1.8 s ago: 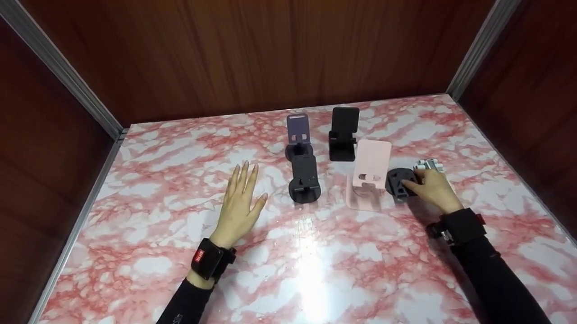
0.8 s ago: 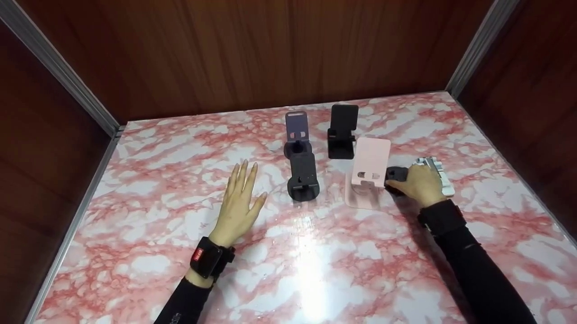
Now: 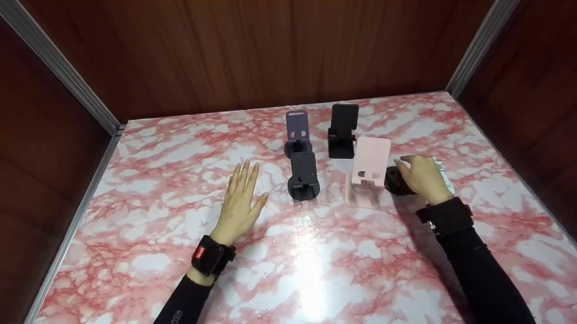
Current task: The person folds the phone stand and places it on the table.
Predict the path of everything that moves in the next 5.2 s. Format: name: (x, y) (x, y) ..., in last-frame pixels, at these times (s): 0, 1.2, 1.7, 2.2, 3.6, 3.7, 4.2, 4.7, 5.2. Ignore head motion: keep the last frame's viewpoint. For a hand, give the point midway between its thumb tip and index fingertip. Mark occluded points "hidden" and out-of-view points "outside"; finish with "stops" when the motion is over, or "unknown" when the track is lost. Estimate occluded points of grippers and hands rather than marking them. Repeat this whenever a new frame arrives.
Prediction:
pink phone stand: (369, 172) (369, 172) (367, 167) (360, 165) (330, 171) (329, 171) (326, 172) (322, 172) (318, 172)
left hand: (267, 176) (263, 175) (270, 177) (289, 185) (313, 180) (312, 180) (307, 177) (303, 173) (296, 166)
right hand: (401, 156) (382, 152) (380, 147) (375, 144) (348, 153) (347, 154) (348, 161) (346, 163) (342, 168)

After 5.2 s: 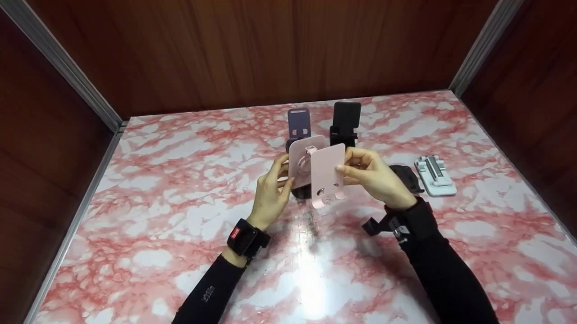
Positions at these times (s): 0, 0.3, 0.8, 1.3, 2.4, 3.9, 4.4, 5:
right hand: (344, 166) (344, 169) (342, 175) (338, 171) (332, 163) (328, 169) stops

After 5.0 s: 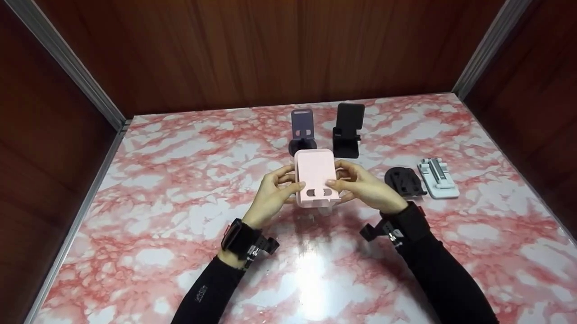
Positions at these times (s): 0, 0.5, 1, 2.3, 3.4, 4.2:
pink phone stand: (316, 178) (316, 179) (316, 180) (364, 175) (359, 180) (352, 194)
left hand: (304, 171) (306, 173) (308, 175) (291, 163) (289, 167) (292, 170)
right hand: (330, 173) (329, 174) (329, 174) (376, 164) (371, 166) (338, 163)

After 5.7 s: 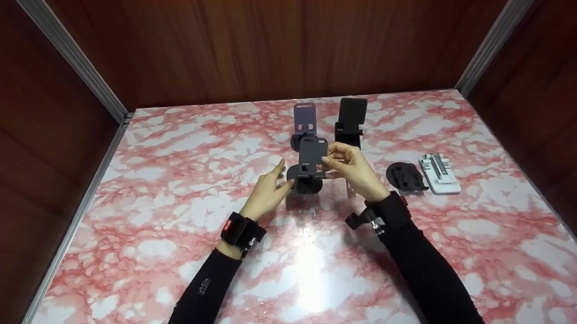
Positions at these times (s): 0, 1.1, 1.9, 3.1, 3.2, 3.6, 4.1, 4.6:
dark gray round-base phone stand: (309, 166) (309, 166) (311, 167) (316, 179) (316, 178) (310, 171) (307, 167) (310, 171)
right hand: (326, 155) (333, 161) (334, 163) (331, 179) (331, 177) (327, 170) (323, 159) (321, 166)

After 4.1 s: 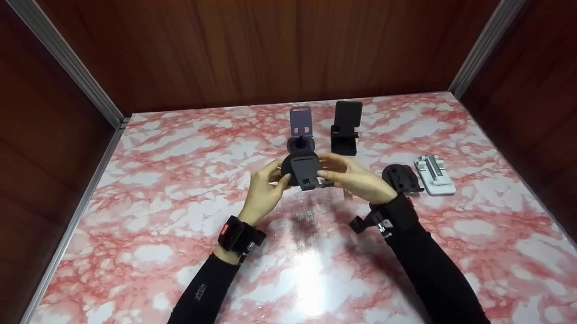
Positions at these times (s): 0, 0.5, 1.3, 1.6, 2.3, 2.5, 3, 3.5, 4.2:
dark gray round-base phone stand: (304, 170) (307, 174) (308, 180) (307, 180) (307, 183) (306, 183) (311, 174) (312, 176) (315, 183)
left hand: (297, 169) (300, 173) (309, 175) (310, 177) (309, 177) (309, 177) (295, 160) (292, 162) (293, 165)
right hand: (319, 162) (317, 169) (315, 173) (315, 172) (314, 175) (315, 172) (320, 161) (320, 162) (327, 169)

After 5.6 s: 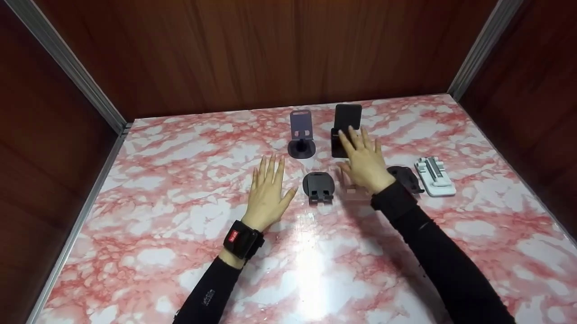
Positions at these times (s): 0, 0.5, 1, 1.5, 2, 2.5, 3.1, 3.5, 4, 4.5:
black rectangular-base phone stand: (344, 129) (344, 129) (344, 129) (344, 129) (347, 132) (347, 131) (339, 122) (325, 137) (309, 154) (308, 156)
right hand: (343, 144) (358, 127) (362, 122) (365, 118) (360, 123) (362, 118) (353, 110) (341, 125) (325, 140) (324, 141)

